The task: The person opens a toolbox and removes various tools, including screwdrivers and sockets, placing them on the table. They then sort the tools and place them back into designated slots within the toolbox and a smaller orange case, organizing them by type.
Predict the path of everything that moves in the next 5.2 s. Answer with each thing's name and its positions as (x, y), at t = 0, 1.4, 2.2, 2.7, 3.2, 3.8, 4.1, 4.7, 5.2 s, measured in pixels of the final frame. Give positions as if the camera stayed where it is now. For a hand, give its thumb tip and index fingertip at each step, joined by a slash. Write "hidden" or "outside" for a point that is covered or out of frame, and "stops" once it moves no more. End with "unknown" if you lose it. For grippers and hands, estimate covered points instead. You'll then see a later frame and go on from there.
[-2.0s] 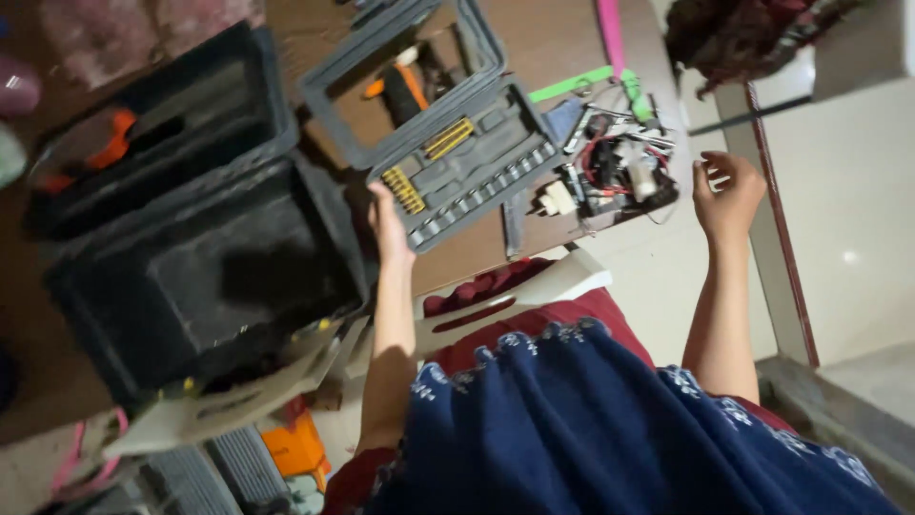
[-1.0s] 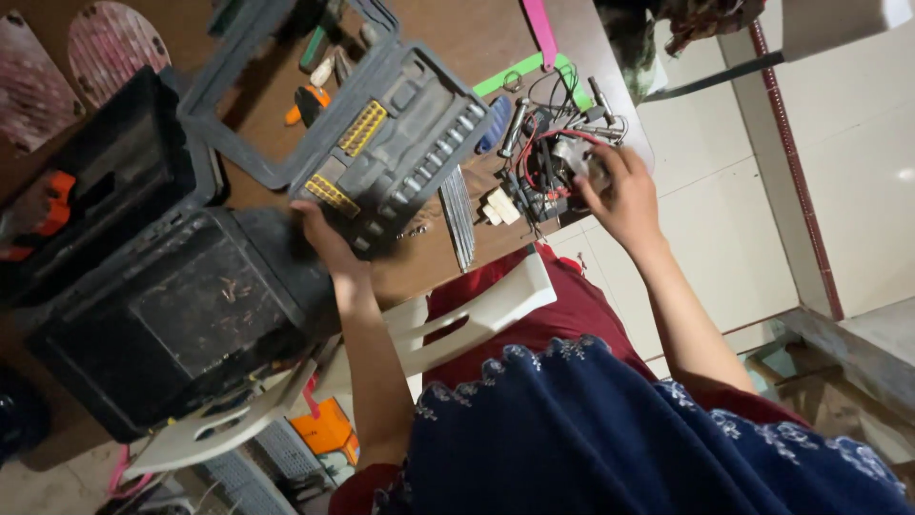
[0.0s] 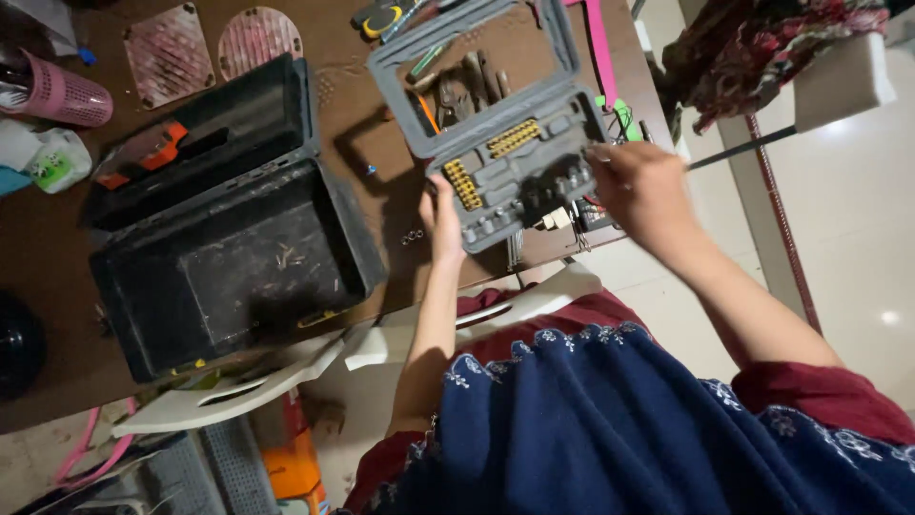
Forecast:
grey socket set case: (508, 143) (519, 148) (494, 150) (500, 159) (531, 156) (531, 159) (527, 161) (532, 156) (543, 155)
ratchet wrench with black handle: (600, 157) (552, 165) (519, 156) (530, 165) (533, 183) (533, 185) (532, 186) (531, 189) (560, 178)
short dark socket adapter: hidden hidden hidden (639, 116) (552, 175) (522, 197) (519, 198) (511, 199) (525, 196)
left hand: (440, 163)/(436, 168) (436, 170)/(448, 157) (430, 183)/(440, 188) (437, 203)/(447, 201) (457, 196)/(455, 197) (456, 193)/(457, 190) (455, 191)/(454, 187) (454, 190)/(456, 191) (463, 179)/(462, 183)
right hand: (595, 162)/(590, 155) (609, 155)/(601, 143) (655, 117)/(649, 116) (665, 139)/(644, 104) (560, 181)/(562, 159) (532, 190)/(531, 187) (531, 189)/(528, 184) (520, 200)/(527, 192) (556, 179)/(556, 176)

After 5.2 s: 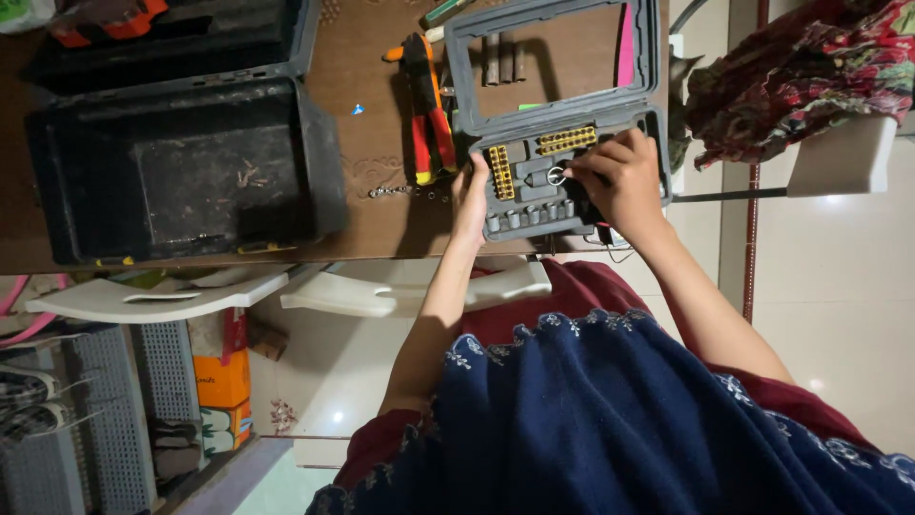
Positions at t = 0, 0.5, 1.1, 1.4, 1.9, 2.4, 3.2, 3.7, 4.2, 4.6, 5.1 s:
grey socket set case: (565, 143) (564, 154) (608, 193) (621, 200) (630, 160) (670, 138) (363, 211) (235, 105) (264, 109) (249, 113) (252, 118)
ratchet wrench with black handle: (575, 172) (583, 179) (603, 192) (619, 193) (635, 154) (656, 129) (395, 195) (288, 104) (305, 111) (288, 117) (288, 123)
short dark socket adapter: (536, 179) (522, 185) (529, 192) (540, 194) (554, 167) (566, 153) hidden hidden hidden hidden hidden
left hand: (478, 144)/(476, 150) (466, 161)/(472, 159) (458, 164)/(470, 168) (466, 170)/(495, 162) (539, 177)/(520, 163) (549, 174)/(537, 166) (341, 208)/(325, 189) (281, 161)/(279, 134) (327, 193)/(325, 201) (324, 212)/(328, 202) (319, 207)/(336, 195)
right hand: (571, 171)/(572, 168) (731, 104)/(675, 99) (785, 123)/(673, 122) (662, 206)/(663, 155) (605, 230)/(608, 192) (631, 225)/(632, 184) (487, 169)/(482, 119) (364, 92)/(367, 61) (362, 106)/(364, 67) (343, 112)/(359, 71) (332, 112)/(350, 68)

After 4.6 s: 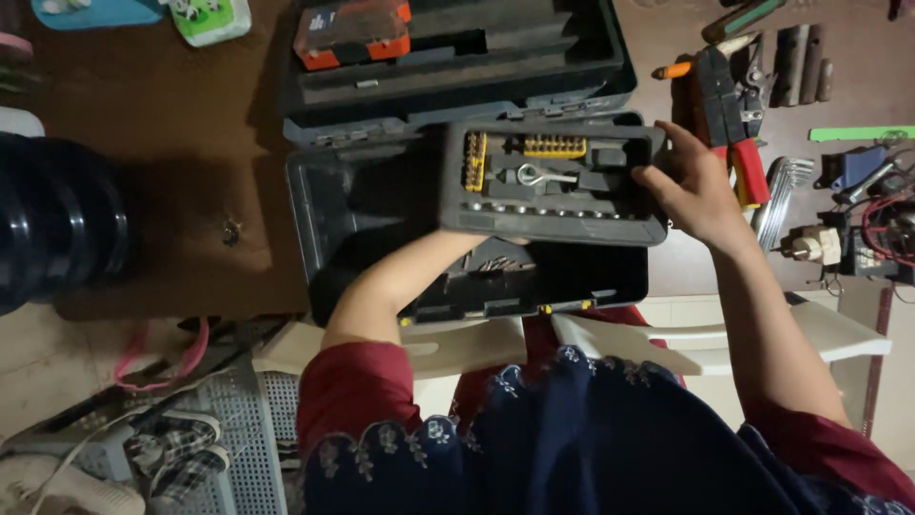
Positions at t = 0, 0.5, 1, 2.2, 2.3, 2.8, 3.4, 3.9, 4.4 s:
grey socket set case: (552, 182) (540, 184) (529, 205) (459, 223) stops
ratchet wrench with black handle: (565, 179) (549, 182) (532, 202) (488, 204) stops
orange bit case with clear lid: (353, 33) (353, 33) (353, 33) (353, 33) (353, 33) (367, 18) (369, 208) (423, 309) (388, 284)
left hand: (498, 258)/(499, 246) (477, 248)/(500, 236) (480, 267)/(501, 250) (383, 218)/(375, 201) (387, 206)/(374, 193) (397, 187)/(388, 168) (427, 229)/(382, 163) (420, 320)/(425, 252) (303, 288)/(354, 247)
right hand: (643, 176)/(655, 126) (623, 174)/(642, 122) (593, 182)/(617, 144) (480, 160)/(470, 137) (448, 109)/(441, 82) (396, 69)/(396, 14) (456, 206)/(429, 196) (484, 337)/(466, 291) (426, 119)/(431, 133)

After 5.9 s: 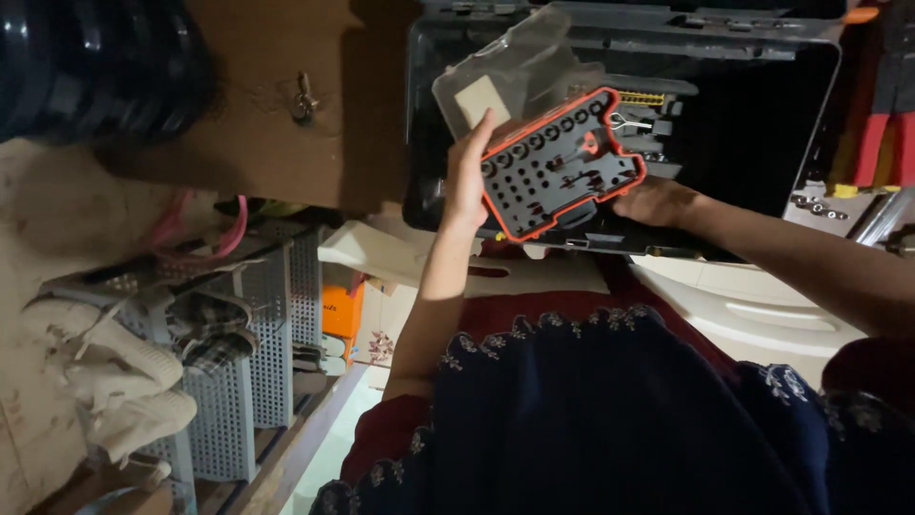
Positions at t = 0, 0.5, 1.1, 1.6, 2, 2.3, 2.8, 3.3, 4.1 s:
orange bit case with clear lid: (558, 163) (545, 151) (552, 146) (530, 152) (510, 163) (502, 165) (520, 155) (538, 150) (520, 147)
small screwdriver bit: hidden (642, 185) (538, 163) hidden hidden hidden hidden hidden hidden
left hand: (487, 111)/(507, 124) (482, 118)/(503, 125) (501, 104)/(508, 118) (475, 116)/(485, 118) (458, 121)/(464, 126) (452, 132)/(454, 147) (457, 120)/(471, 128) (512, 104)/(508, 121) (500, 99)/(495, 106)
right hand: (619, 206)/(624, 208) (653, 207)/(634, 184) (549, 177)/(539, 168) (559, 168)/(558, 151) (600, 185)/(604, 185) (599, 193)/(605, 192) (616, 205)/(612, 187) (550, 158)/(545, 154) (539, 158)/(524, 143)

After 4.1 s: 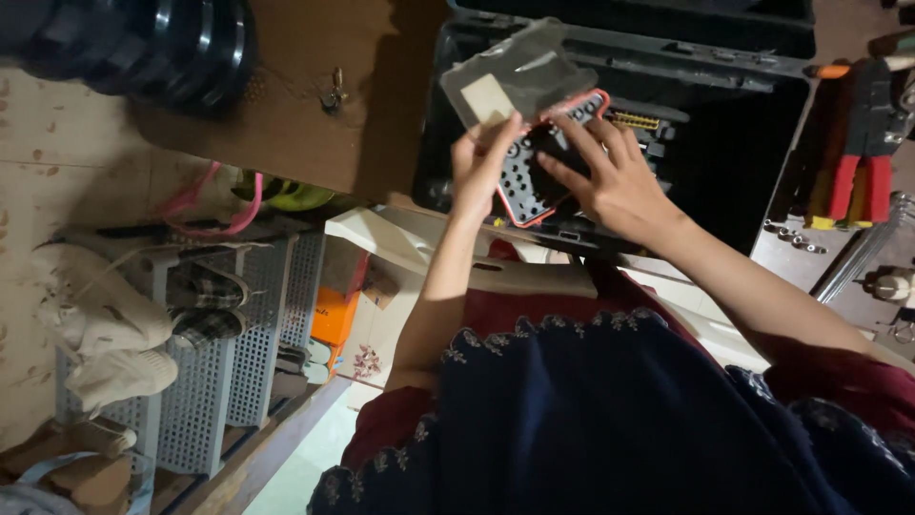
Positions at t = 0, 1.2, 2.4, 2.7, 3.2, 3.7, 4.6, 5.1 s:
orange bit case with clear lid: (540, 154) (531, 158) (546, 144) (549, 144) (528, 152) (542, 159) (548, 134) (521, 152)
left hand: (524, 113)/(518, 120) (500, 114)/(488, 133) (531, 104)/(524, 114) (546, 107)/(535, 116) (486, 115)/(477, 125) (508, 124)/(491, 129) (517, 109)/(508, 114) (480, 123)/(470, 126)
right hand: (555, 170)/(543, 154) (615, 224)/(600, 210) (550, 142)/(551, 142) (562, 148)/(555, 149) (634, 206)/(637, 202) (599, 214)/(600, 217) (531, 169)/(534, 168) (610, 195)/(609, 186)

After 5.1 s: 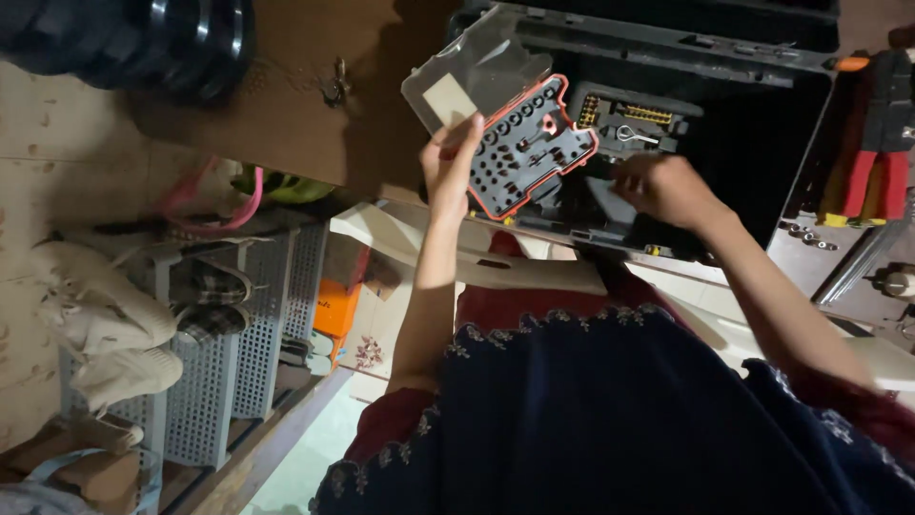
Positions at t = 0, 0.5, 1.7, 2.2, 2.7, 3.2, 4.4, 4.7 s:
orange bit case with clear lid: (528, 147) (523, 158) (520, 129) (508, 145) (513, 141) (538, 123) (489, 143) (494, 143)
small screwdriver bit: hidden hidden hidden hidden (561, 163) (512, 148) hidden hidden
left hand: (486, 118)/(475, 120) (481, 130)/(472, 129) (483, 118)/(474, 119) (456, 123)/(448, 131) (476, 114)/(470, 120) (509, 107)/(501, 113) (437, 116)/(433, 128) (442, 115)/(437, 125)
right hand: (616, 192)/(616, 182) (581, 212)/(600, 216) (524, 157)/(514, 155) (589, 200)/(593, 206) (581, 174)/(574, 167) (519, 157)/(515, 154) (573, 200)/(573, 204) (560, 200)/(563, 204)

